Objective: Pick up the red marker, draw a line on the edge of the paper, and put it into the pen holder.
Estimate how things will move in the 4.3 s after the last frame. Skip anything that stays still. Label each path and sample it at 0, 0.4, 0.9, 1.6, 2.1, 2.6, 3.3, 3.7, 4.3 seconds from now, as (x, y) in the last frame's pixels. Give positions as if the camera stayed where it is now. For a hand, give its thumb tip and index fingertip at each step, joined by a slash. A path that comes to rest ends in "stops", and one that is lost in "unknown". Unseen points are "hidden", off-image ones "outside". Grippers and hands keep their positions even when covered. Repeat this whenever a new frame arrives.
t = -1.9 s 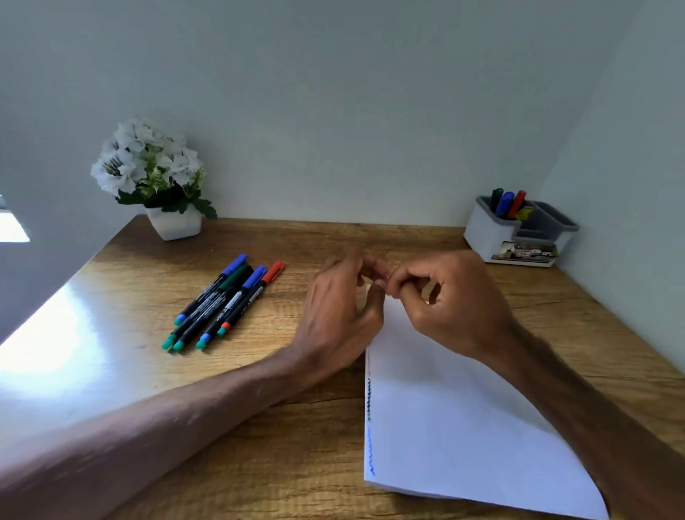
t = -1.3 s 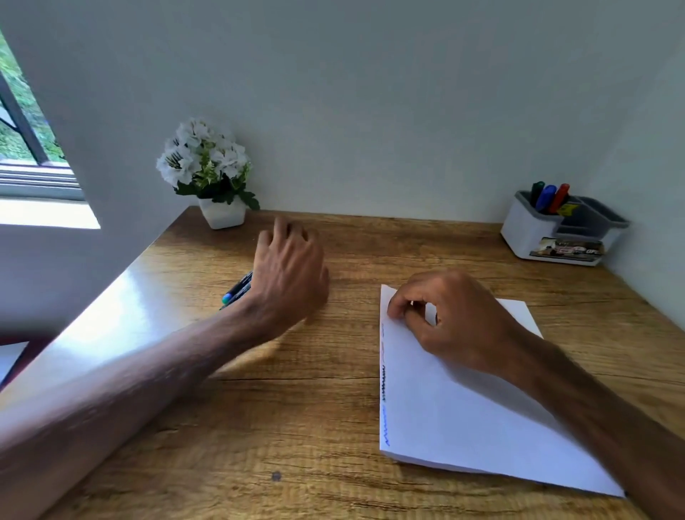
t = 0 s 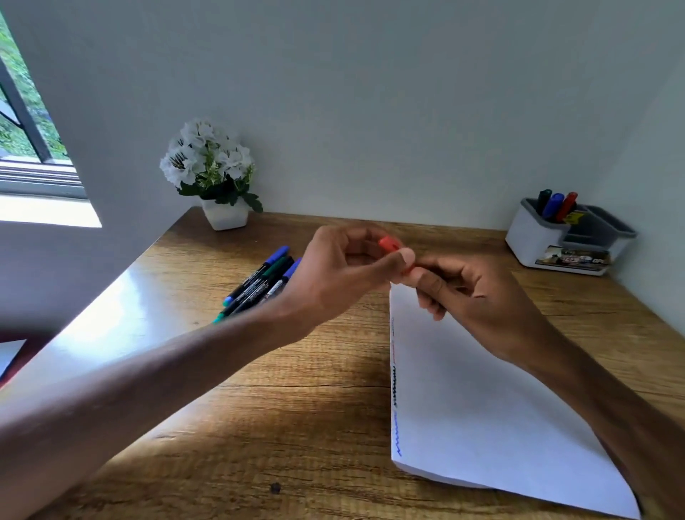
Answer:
red-capped marker: (415, 268) (431, 291) (446, 286) (468, 290) (450, 297) (442, 302) (443, 301) stops
left hand: (403, 257)/(399, 254) (411, 288)/(411, 289) (393, 278)/(383, 276) (410, 359)/(392, 298) (415, 399)/(398, 308) (416, 401)/(390, 310) stops
right hand: (417, 273)/(402, 278) (415, 294)/(402, 291) (430, 274)/(425, 282) (428, 280)/(407, 287) (407, 326)/(407, 325) (404, 330)/(401, 332) (402, 330)/(398, 330) (399, 328)/(401, 328) (403, 320)/(402, 323)

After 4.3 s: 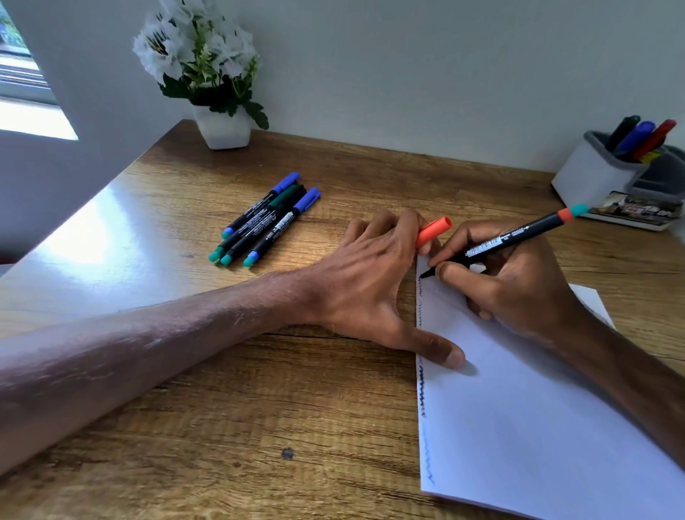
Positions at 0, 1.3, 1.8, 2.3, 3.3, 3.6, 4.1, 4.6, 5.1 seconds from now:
red-capped marker: (503, 242) (575, 205) (575, 202) (520, 218) (579, 190) outside outside outside outside
left hand: (454, 360)/(421, 255) (425, 228)/(428, 223) (421, 228)/(428, 220) (437, 235)/(438, 234) (550, 181)/(543, 172) (640, 235)/(617, 205) (590, 302)/(598, 282) stops
right hand: (437, 268)/(438, 271) (511, 208)/(492, 202) (505, 208)/(503, 203) (474, 226)/(469, 219) (534, 197)/(531, 176) (665, 142)/(679, 119) outside outside outside

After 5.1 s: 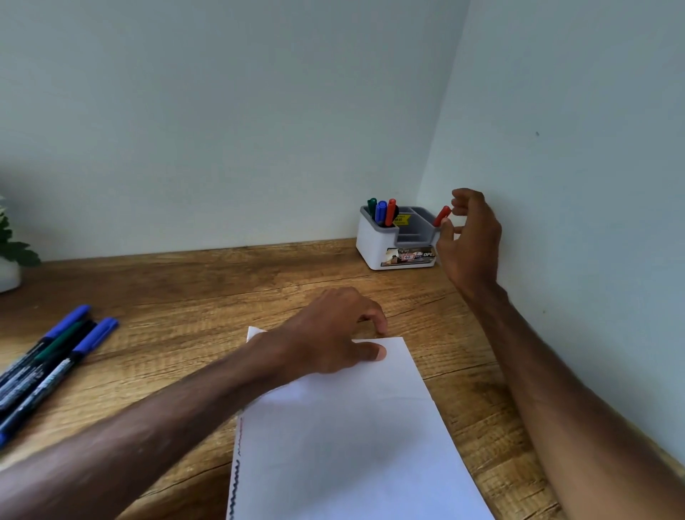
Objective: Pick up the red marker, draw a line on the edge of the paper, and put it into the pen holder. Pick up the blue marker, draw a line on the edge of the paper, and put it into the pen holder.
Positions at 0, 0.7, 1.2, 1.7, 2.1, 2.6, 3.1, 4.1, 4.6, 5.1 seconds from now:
blue-capped marker: (57, 377) (57, 377) (57, 377) (57, 377) (75, 359) (101, 404) (154, 354) (205, 368) (265, 307) (271, 326)
white paper sheets: (342, 435) (349, 452) (326, 458) (317, 448) (324, 437) (324, 437) (324, 437) (324, 437) (324, 437) (313, 415)
left hand: (385, 345)/(389, 326) (309, 311)/(321, 309) (126, 356)/(105, 322) (121, 340)/(62, 331) (126, 341)/(78, 347) (165, 320)/(169, 328) (159, 329)/(170, 325) (203, 375)/(212, 353) (216, 431)/(220, 363) (231, 507)/(241, 379)
right hand: (439, 222)/(456, 194) (324, 263)/(315, 269) (237, 384)/(227, 376) (238, 364)/(227, 348) (266, 327)/(242, 324) (270, 309)/(241, 310) (211, 350)/(196, 340) (215, 371)/(217, 360) (296, 295)/(254, 276) (260, 312)/(241, 322)

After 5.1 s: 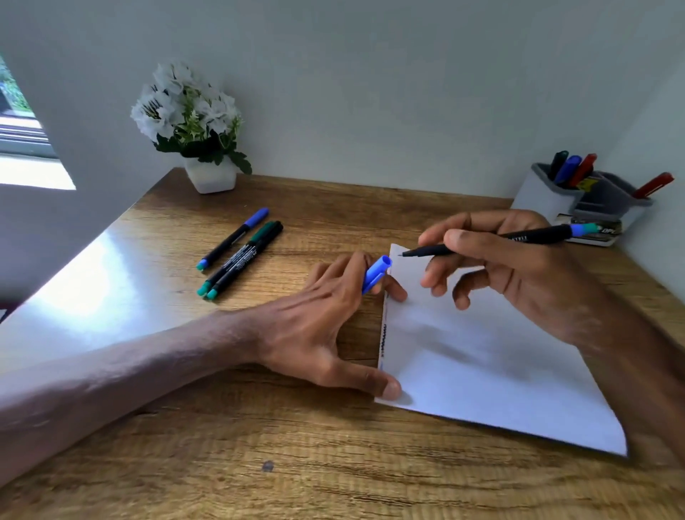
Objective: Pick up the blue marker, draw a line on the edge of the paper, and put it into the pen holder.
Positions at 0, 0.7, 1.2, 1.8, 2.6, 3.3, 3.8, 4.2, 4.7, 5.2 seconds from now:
blue-capped marker: (499, 241) (486, 328) (479, 330) (473, 331) (471, 325) (470, 318) (480, 305) (491, 284) (508, 278) (453, 279)
white paper sheets: (487, 343) (472, 321) stops
left hand: (399, 391)/(414, 295) (383, 371)/(383, 275) (378, 377)/(382, 283) (376, 376)/(380, 282) (378, 372)/(378, 281) (387, 364)/(379, 273) (384, 371)/(380, 282) (369, 272)/(358, 289) (381, 283)/(379, 294) (388, 290)/(382, 294)
right hand: (451, 237)/(425, 244) (415, 359)/(408, 363) (405, 366)/(404, 370) (399, 368)/(399, 371) (398, 357)/(395, 361) (395, 351)/(393, 354) (406, 330)/(406, 337) (431, 279)/(409, 270) (449, 272)/(429, 270) (413, 284)/(414, 281)

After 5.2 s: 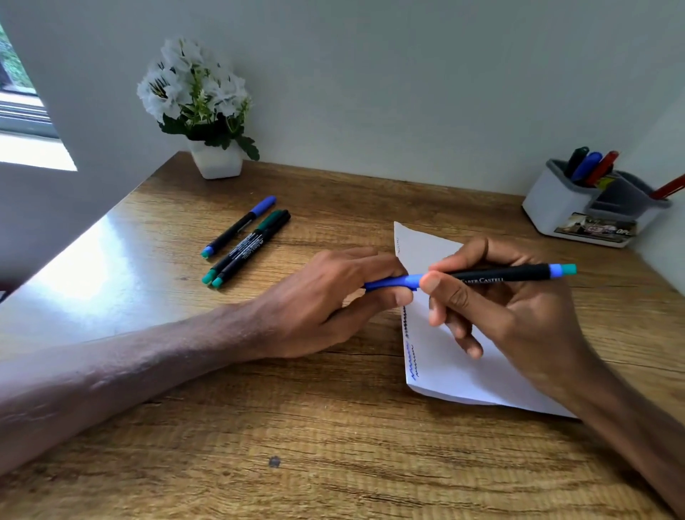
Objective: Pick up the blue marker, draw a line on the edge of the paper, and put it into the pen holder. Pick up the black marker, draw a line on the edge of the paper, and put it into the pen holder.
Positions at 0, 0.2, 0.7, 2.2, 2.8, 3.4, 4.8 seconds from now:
blue-capped marker: (473, 278) (467, 283) (454, 246) outside (669, 193) stops
black-capped marker: (252, 250) (252, 250) (252, 250) (252, 250) (252, 250) (252, 250) (283, 239)
left hand: (403, 287)/(396, 290) (402, 293)/(402, 299) (402, 260)/(406, 255) (508, 302)/(520, 275) (508, 302)/(521, 275) (511, 291)/(524, 272) (299, 234)/(274, 226)
right hand: (433, 282)/(432, 278) (427, 287)/(430, 282) (468, 248)/(462, 234) outside outside (575, 182)/(565, 167) (405, 301)/(393, 279)

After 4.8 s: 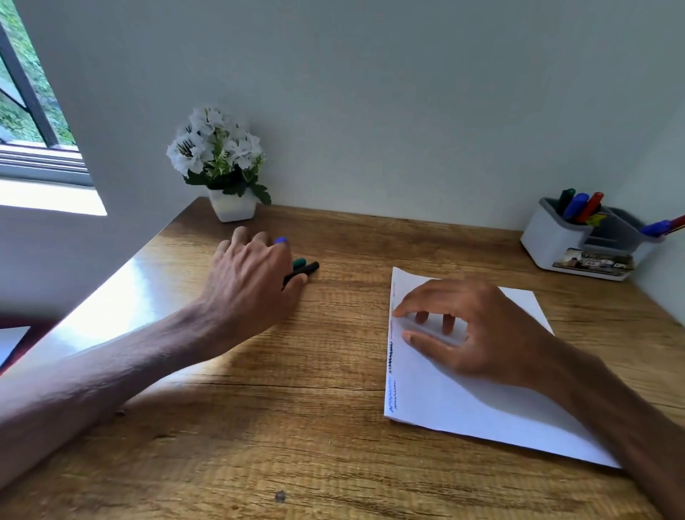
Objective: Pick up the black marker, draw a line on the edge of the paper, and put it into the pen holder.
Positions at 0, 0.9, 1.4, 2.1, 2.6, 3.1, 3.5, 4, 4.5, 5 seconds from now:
black-capped marker: (291, 278) (384, 297) (417, 296) (423, 316) (424, 315) (472, 280) (486, 276) (470, 316) (471, 328) (465, 332)
left hand: (306, 272)/(284, 264) (369, 283)/(373, 281) (378, 314)/(381, 294) (397, 322)/(407, 292) (397, 321)/(403, 292) (369, 284)/(363, 289) (401, 349)/(384, 295) (404, 395)/(395, 309) (404, 392)/(396, 306) (402, 398)/(395, 314)
right hand: (405, 335)/(393, 314) (404, 321)/(388, 299) (435, 302)/(424, 281) (411, 322)/(397, 309) (408, 320)/(393, 307) (476, 270)/(455, 289) (447, 288)/(439, 292) (420, 343)/(415, 338) (415, 369)/(412, 370) (412, 371)/(409, 375)

